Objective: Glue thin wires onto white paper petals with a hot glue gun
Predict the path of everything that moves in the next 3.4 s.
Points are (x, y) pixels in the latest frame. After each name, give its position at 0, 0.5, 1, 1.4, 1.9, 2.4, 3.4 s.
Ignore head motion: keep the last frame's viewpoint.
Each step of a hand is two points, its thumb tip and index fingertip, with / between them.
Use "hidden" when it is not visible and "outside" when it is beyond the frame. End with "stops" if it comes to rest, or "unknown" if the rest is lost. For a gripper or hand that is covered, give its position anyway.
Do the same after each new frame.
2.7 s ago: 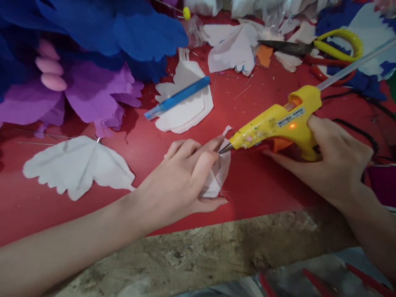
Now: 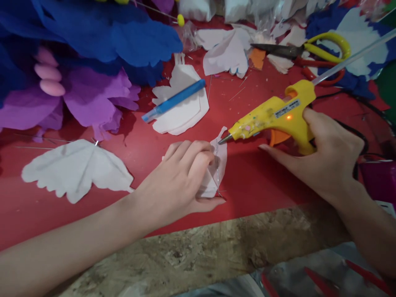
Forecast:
yellow hot glue gun: (283, 115) (307, 99) (329, 85) (325, 89) (335, 86) outside outside
white paper petal with wires: (212, 169) (213, 168) (219, 171) (209, 171) (211, 169) (206, 173) (213, 159)
left hand: (224, 201)/(213, 167) (223, 200)/(215, 168) (219, 191)/(213, 172) (209, 225)/(223, 176) (220, 221)/(229, 156) (225, 169)/(227, 130) (224, 238)/(235, 180)
right hand: (257, 145)/(285, 120) (273, 136)/(300, 110) (294, 110)/(316, 105) (291, 112)/(314, 109) (317, 100)/(332, 93) (308, 114)/(299, 104) (247, 149)/(224, 149)

